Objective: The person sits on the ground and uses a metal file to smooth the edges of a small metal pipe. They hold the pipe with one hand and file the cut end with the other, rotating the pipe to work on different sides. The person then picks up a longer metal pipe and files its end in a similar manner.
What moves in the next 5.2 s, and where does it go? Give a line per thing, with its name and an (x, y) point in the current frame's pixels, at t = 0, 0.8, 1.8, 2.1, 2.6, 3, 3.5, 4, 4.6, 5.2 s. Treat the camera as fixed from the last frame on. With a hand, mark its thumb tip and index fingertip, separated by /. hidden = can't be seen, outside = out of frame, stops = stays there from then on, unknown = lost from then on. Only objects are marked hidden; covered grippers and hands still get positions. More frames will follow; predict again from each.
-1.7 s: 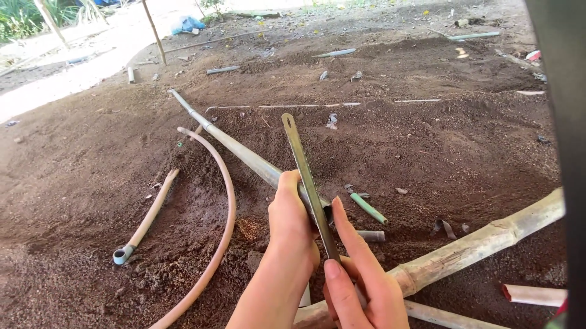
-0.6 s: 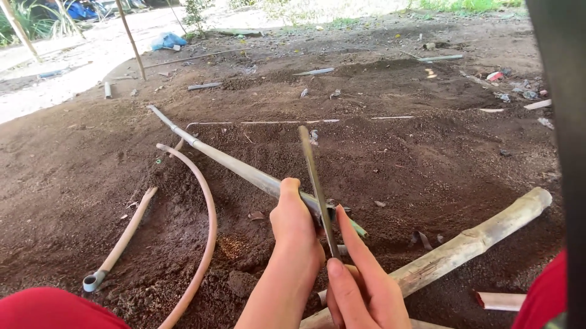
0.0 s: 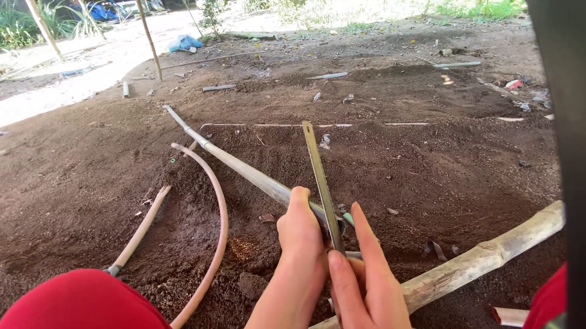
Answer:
flat metal hacksaw blade: (329, 208) (325, 214) (316, 229) (313, 224) (307, 218) (309, 213) (314, 217) (309, 234) (305, 211) (328, 242)
long gray pipe: (244, 170) (235, 165) (236, 168) (236, 168) (229, 170) (230, 175) (235, 173) (229, 170) (226, 173) (214, 165)
left hand: (301, 192)/(322, 206) (284, 180)/(301, 193) (285, 184)/(299, 192) (287, 179)/(305, 189) (283, 186)/(301, 196) (289, 196)/(307, 210) (290, 200)/(308, 212) (281, 186)/(298, 198) (278, 186)/(296, 193) (262, 175)/(277, 183)
right hand: (335, 264)/(355, 211) (339, 279)/(354, 221) (334, 294)/(351, 234) (323, 288)/(345, 227) (319, 280)/(337, 220) (316, 274)/(333, 212) (326, 278)/(341, 216) (316, 297)/(331, 233) (320, 277)/(336, 212) (334, 283)/(353, 230)

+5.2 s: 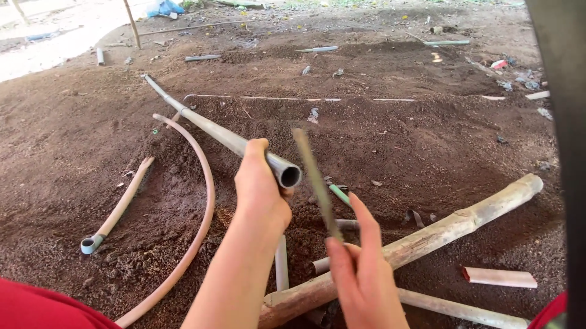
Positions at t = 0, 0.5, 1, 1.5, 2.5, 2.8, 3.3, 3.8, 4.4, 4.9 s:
flat metal hacksaw blade: (325, 207) (309, 207) (324, 189) (331, 189) (328, 199) (328, 185) (323, 192) (325, 187) (331, 172) (330, 181)
long gray pipe: (214, 131) (218, 132) (225, 137) (224, 138) (222, 137) (225, 137) (222, 138) (221, 139) (229, 142) (230, 141)
left hand: (262, 142)/(276, 151) (265, 147)/(285, 157) (274, 158)/(289, 166) (275, 158)/(289, 166) (271, 155)/(285, 165) (276, 158)/(288, 166) (272, 159)/(285, 168) (274, 162)/(290, 170) (281, 165)/(295, 172) (283, 164)/(298, 172)
right hand: (330, 243)/(349, 196) (331, 268)/(343, 211) (338, 238)/(351, 187) (333, 247)/(344, 193) (329, 258)/(338, 206) (327, 238)/(337, 184) (320, 239)/(329, 184) (321, 233)/(332, 181) (327, 219)/(336, 168) (327, 228)/(337, 176)

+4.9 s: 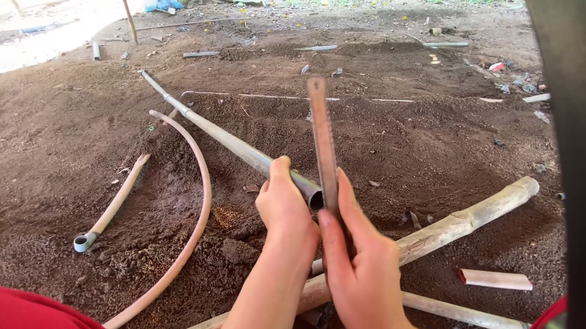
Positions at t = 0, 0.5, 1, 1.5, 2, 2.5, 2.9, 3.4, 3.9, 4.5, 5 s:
flat metal hacksaw blade: (328, 178) (324, 187) (335, 177) (338, 175) (333, 180) (322, 195) (323, 179) (315, 186) (319, 183) (310, 220) (325, 209)
left hand: (280, 162)/(295, 169) (276, 160)/(289, 168) (284, 164)/(296, 168) (286, 165)/(299, 170) (285, 169)/(295, 174) (278, 164)/(289, 171) (262, 170)/(285, 176) (258, 173)/(287, 178) (263, 172)/(293, 179) (265, 185)/(299, 196) (260, 188)/(290, 194)
right hand: (324, 226)/(335, 173) (324, 240)/(335, 189) (331, 218)/(343, 172) (333, 216)/(346, 171) (331, 216)/(339, 172) (322, 241)/(330, 189) (323, 215)/(325, 173) (316, 217)/(315, 177) (319, 210)/(320, 171) (315, 257)/(316, 214) (336, 242)/(322, 209)

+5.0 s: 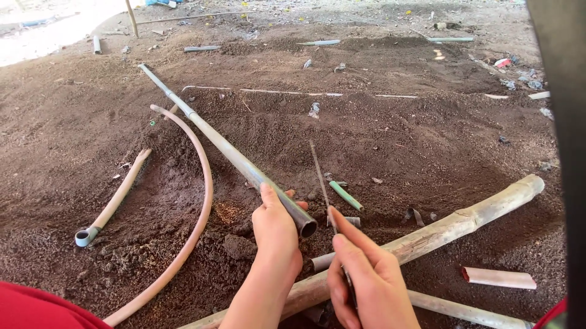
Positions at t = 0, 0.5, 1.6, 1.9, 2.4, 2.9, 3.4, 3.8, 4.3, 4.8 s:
flat metal hacksaw blade: (330, 210) (386, 241) (386, 285) (400, 302) stops
long gray pipe: (222, 144) (224, 164) (212, 165) (210, 166) (213, 161) (213, 163) (204, 156) (209, 154) (209, 155) (212, 158)
shorter gray pipe with dark band: (472, 315) (472, 315) (472, 315) (472, 315) (469, 309) (471, 244) hidden (391, 238) (367, 275) (350, 302)
left hand: (262, 187)/(292, 193) (323, 271)/(303, 257) (273, 236)/(278, 243) (269, 238)/(276, 244) (276, 243)/(282, 250) (273, 241)/(270, 253) (251, 225)/(247, 238) (252, 217)/(278, 224) (249, 221)/(265, 225) (289, 218)/(297, 224)
right hand: (339, 242)/(325, 209) (385, 247)/(393, 235) (373, 315)/(376, 304) (383, 286)/(393, 304) (439, 297)/(431, 303) (424, 233)/(410, 229) (347, 280)/(349, 288) (372, 274)/(362, 262) unknown

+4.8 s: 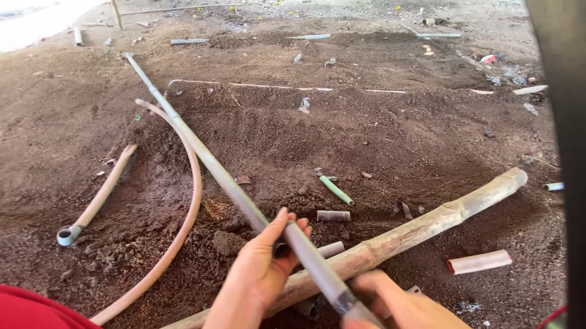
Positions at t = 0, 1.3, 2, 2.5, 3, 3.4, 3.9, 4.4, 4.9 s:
long gray pipe: (203, 154) (206, 154) (204, 156) (205, 153) (202, 157) (201, 157) (205, 165) (204, 165) (202, 159)
shorter gray pipe with dark band: (337, 294) (323, 295) (317, 300) (321, 296) (314, 299) (324, 322) outside outside outside
short pinkish split pipe piece: (479, 262) (479, 262) (479, 262) (479, 262) (479, 262) (479, 262) (485, 264) (480, 269) (470, 195)
left hand: (282, 213)/(290, 219) (286, 226)/(293, 234) (259, 222)/(288, 234) (239, 217)/(282, 228) (252, 227)/(285, 241) (253, 230)/(281, 247) (245, 232)/(270, 250) (239, 242)/(263, 261) (247, 238)/(273, 257)
right hand: (337, 315)/(338, 277) (311, 300)/(304, 291) (311, 312)/(311, 295) (316, 306)/(311, 290) (307, 314)/(310, 301) (326, 273)/(353, 324) (463, 266)/(481, 280) (454, 254)/(455, 273) (450, 200)/(444, 209)

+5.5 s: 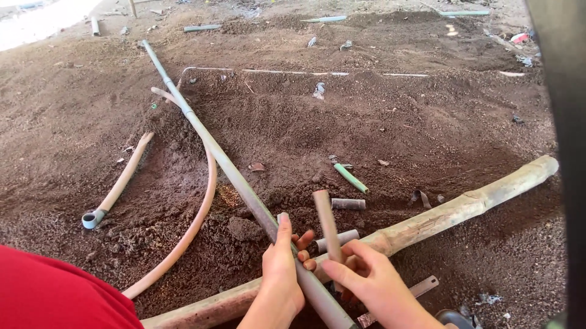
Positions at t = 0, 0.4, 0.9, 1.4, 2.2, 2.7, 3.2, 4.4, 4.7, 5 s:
shorter gray pipe with dark band: (331, 311) (331, 311) (330, 307) (314, 302) (320, 299) (318, 298) (320, 307) (336, 307) (348, 303) (348, 303)
short pinkish split pipe piece: (330, 233) (306, 236) (309, 242) (298, 246) (307, 241) (306, 243) (303, 243) (324, 233) (326, 227) (314, 234)
left hand: (279, 214)/(301, 234) (296, 213)/(314, 222) (298, 222)/(314, 230) (288, 230)/(300, 236) (296, 229)/(306, 227) (298, 230)/(308, 232) (296, 229)/(305, 232) (303, 247)/(310, 259) (290, 234)/(288, 237) (294, 203)/(311, 203)
right hand: (328, 265)/(329, 265) (321, 254)/(316, 264) (319, 259)/(312, 252) (306, 263)/(306, 261) (313, 255)/(323, 244) (305, 253)/(310, 268) (306, 251)/(309, 268) (326, 240)/(329, 253) (323, 243)/(329, 243) (313, 247)/(312, 254)

